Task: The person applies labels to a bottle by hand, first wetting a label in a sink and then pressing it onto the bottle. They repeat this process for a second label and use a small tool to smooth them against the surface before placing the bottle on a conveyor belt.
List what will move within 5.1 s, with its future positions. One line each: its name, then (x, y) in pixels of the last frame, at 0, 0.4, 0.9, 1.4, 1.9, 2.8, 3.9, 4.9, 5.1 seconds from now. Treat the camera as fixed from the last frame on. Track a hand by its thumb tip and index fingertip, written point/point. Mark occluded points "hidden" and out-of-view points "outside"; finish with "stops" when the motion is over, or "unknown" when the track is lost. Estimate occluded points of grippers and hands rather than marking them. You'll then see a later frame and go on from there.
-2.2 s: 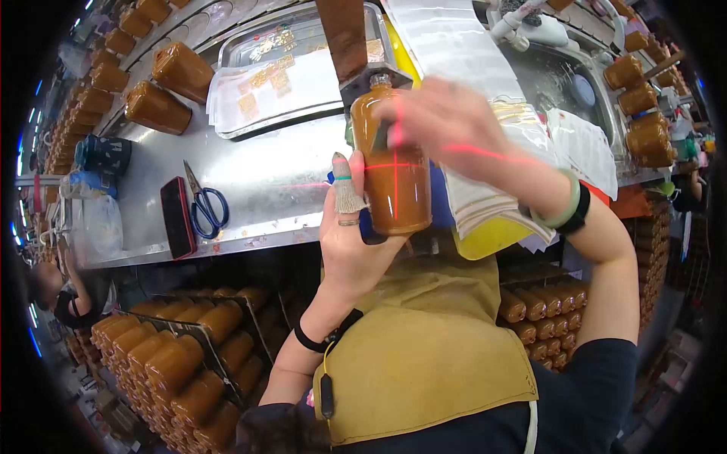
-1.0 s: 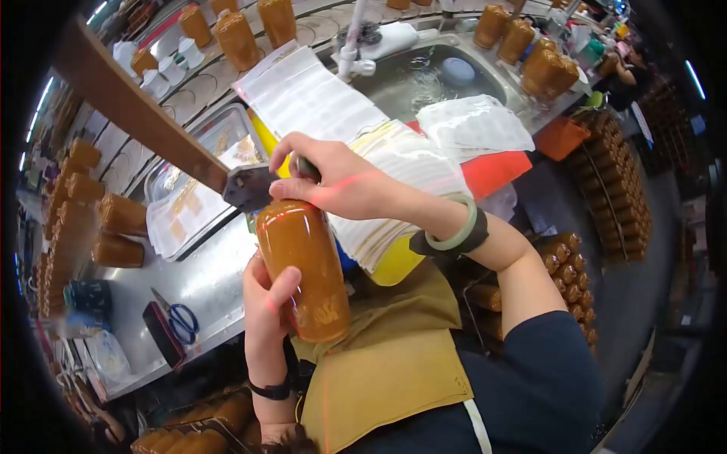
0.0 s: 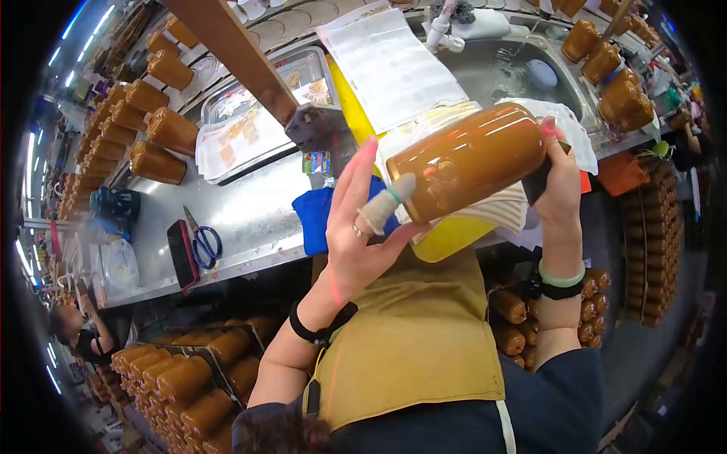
brown ceramic bottle: (468, 160) (569, 94) (599, 71) stops
brown ceramic bottle: (173, 131) (173, 131) (173, 131) (173, 131) (158, 128) (332, 193) (331, 181) (323, 182) (324, 181)
dark flat scraper: (538, 176) hidden hidden hidden hidden hidden hidden (387, 233) (390, 232)
thin gold strip label: hidden hidden hidden hidden hidden hidden (424, 202) (343, 237) (344, 237)
left hand: (419, 220)/(414, 180) (414, 209)/(394, 169) (280, 186)/(269, 159) (175, 142)/(145, 149) (178, 122)/(143, 125) (326, 181)/(310, 163) (350, 235)/(304, 193) (328, 238)/(301, 200) (328, 239)/(301, 201)
right hand: (544, 119)/(522, 119) (616, 84)/(604, 90) (614, 60)/(615, 60) (615, 58)/(626, 49) (529, 137)/(534, 95) (339, 253)/(350, 164) (437, 197)/(435, 188) (358, 237)/(364, 234) (359, 236)/(367, 233)

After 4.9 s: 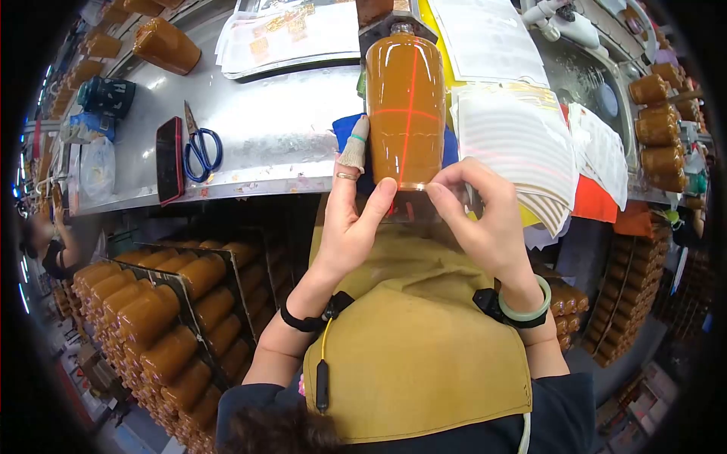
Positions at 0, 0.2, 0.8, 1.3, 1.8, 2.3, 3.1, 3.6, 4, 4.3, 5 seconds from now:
dark flat scraper: (473, 199) (473, 198) (471, 198) (469, 197) (498, 194) (492, 191) (493, 189) (492, 189) (487, 191) stops
left hand: (394, 181)/(365, 122) (390, 182)/(364, 123) (390, 181)/(362, 123) (386, 195)/(366, 157) (399, 182)/(394, 176) (389, 178)/(377, 160) (397, 180)/(401, 184) (393, 180)/(393, 181) (384, 180)/(370, 157) (400, 175)/(414, 174) (392, 178)/(379, 163)
right hand: (435, 192)/(441, 190) (434, 190)/(442, 189) (433, 187)/(441, 188) (431, 185)/(444, 188) (462, 192)/(467, 189) (457, 187)/(463, 185) (459, 181)/(465, 182) (456, 182)/(464, 183) (451, 187)/(458, 185) stops

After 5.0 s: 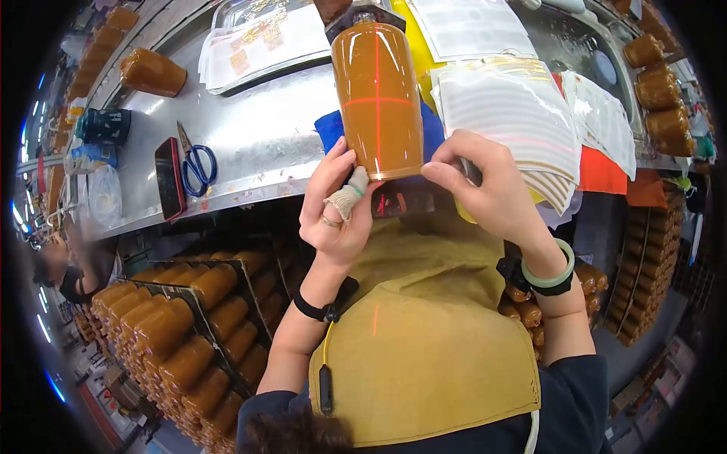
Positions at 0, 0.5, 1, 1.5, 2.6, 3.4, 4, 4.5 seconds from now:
dark flat scraper: (470, 171) (466, 168) (479, 160) (459, 160) hidden hidden hidden hidden
thin gold strip label: (396, 173) (395, 173) (396, 172) (379, 175) hidden hidden hidden hidden
translucent white cover sheet: (469, 23) (469, 23) (469, 23) (469, 23) outside outside (633, 93) (600, 119)
left hand: (373, 170)/(354, 156) (372, 173)/(370, 162) (372, 171)/(374, 158) (384, 180)/(365, 154) (419, 182)/(393, 123) (429, 189)/(391, 115) (415, 182)/(390, 114) (418, 175)/(395, 115)
right hand: (432, 172)/(440, 168) (426, 166)/(437, 166) (439, 157)/(449, 159) (423, 153)/(425, 159) (463, 58)/(460, 44) outside (660, 131)/(664, 121) (656, 153)/(662, 151)

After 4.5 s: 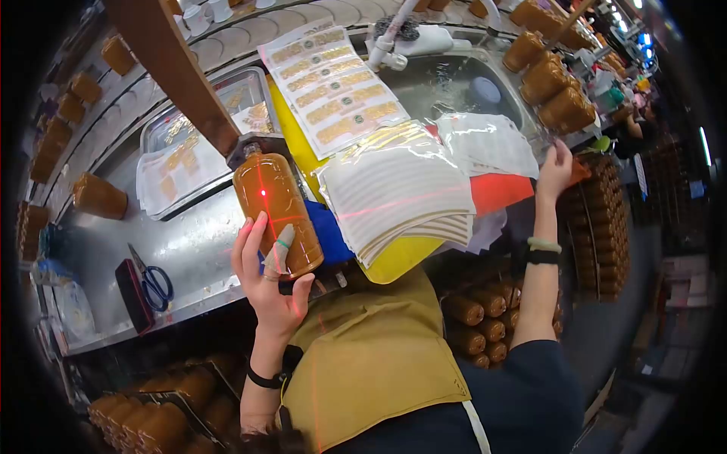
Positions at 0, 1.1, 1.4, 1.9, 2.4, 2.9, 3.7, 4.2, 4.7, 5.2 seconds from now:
dark flat scraper: hidden hidden hidden (325, 214) (348, 223) stops
gold label with green emblem: (357, 121) (389, 81) (329, 162) (275, 260) (289, 250) stops
left hand: (311, 269)/(286, 229) (308, 268)/(242, 228) (296, 267)/(242, 228) (244, 263)/(252, 225) (263, 254)/(249, 234) stops
right hand: (549, 145)/(556, 138) (392, 85)/(402, 77) (355, 134)/(367, 140) (285, 243)/(291, 245) (318, 237)/(323, 234) (317, 230)/(319, 233) stops

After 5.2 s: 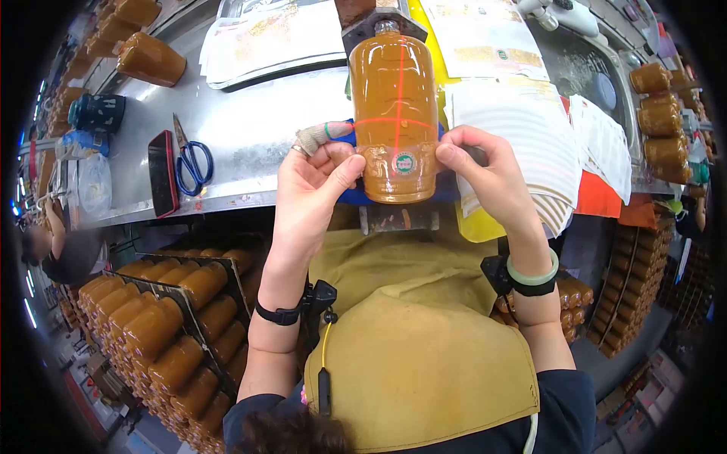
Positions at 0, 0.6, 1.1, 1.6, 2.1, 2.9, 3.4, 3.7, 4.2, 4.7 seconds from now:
dark flat scraper: (477, 155) (479, 146) (479, 145) (453, 177) (492, 141) (466, 155) (467, 145) (468, 136) (440, 117) (408, 98)
gold label with green emblem: (399, 165) (399, 163) (400, 164) (406, 161) (386, 164) (393, 162) (393, 164) (418, 160) (385, 164) (397, 153)
left hand: (360, 159)/(349, 128) (362, 160)/(347, 126) (358, 160)/(345, 128) (410, 214)/(376, 152) (391, 186)/(368, 143) (385, 184)/(357, 142) (403, 186)/(366, 122) (384, 185)/(364, 147) (390, 196)/(363, 152) (392, 194)/(320, 132)
right hand: (440, 152)/(435, 155) (443, 151)/(442, 146) (483, 133)/(477, 115) (398, 193)/(442, 95) (506, 129)/(501, 104) (483, 136)/(480, 121) (433, 218)/(424, 208) (482, 146)/(490, 123) (430, 190)/(413, 175) (416, 116)/(414, 86)

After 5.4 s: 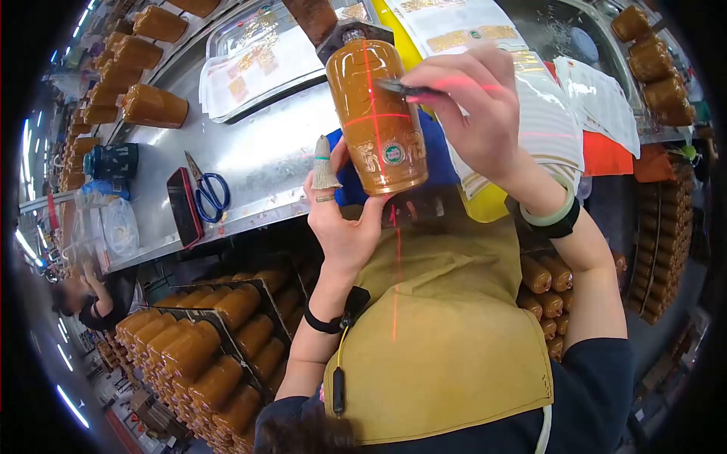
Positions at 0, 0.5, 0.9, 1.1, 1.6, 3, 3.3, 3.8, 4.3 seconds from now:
dark flat scraper: (407, 90) (416, 167) (459, 135) (466, 116) hidden (420, 109) (397, 124) (465, 28) (485, 95)
left hand: (386, 188)/(334, 144) (372, 183)/(373, 166) (406, 182)/(407, 155) (398, 185)/(390, 145) (399, 181)/(333, 148) (381, 184)/(343, 136) (380, 192)/(337, 142) (324, 133)/(280, 100) (297, 98)/(281, 86)
right hand: (415, 108)/(407, 90) (421, 150)/(424, 124) (469, 116)/(469, 100) (480, 99)/(480, 73) (390, 182)/(373, 168) (437, 113)/(427, 92) (417, 121)/(405, 106) (471, 21)/(471, 5) (449, 95)/(455, 89)

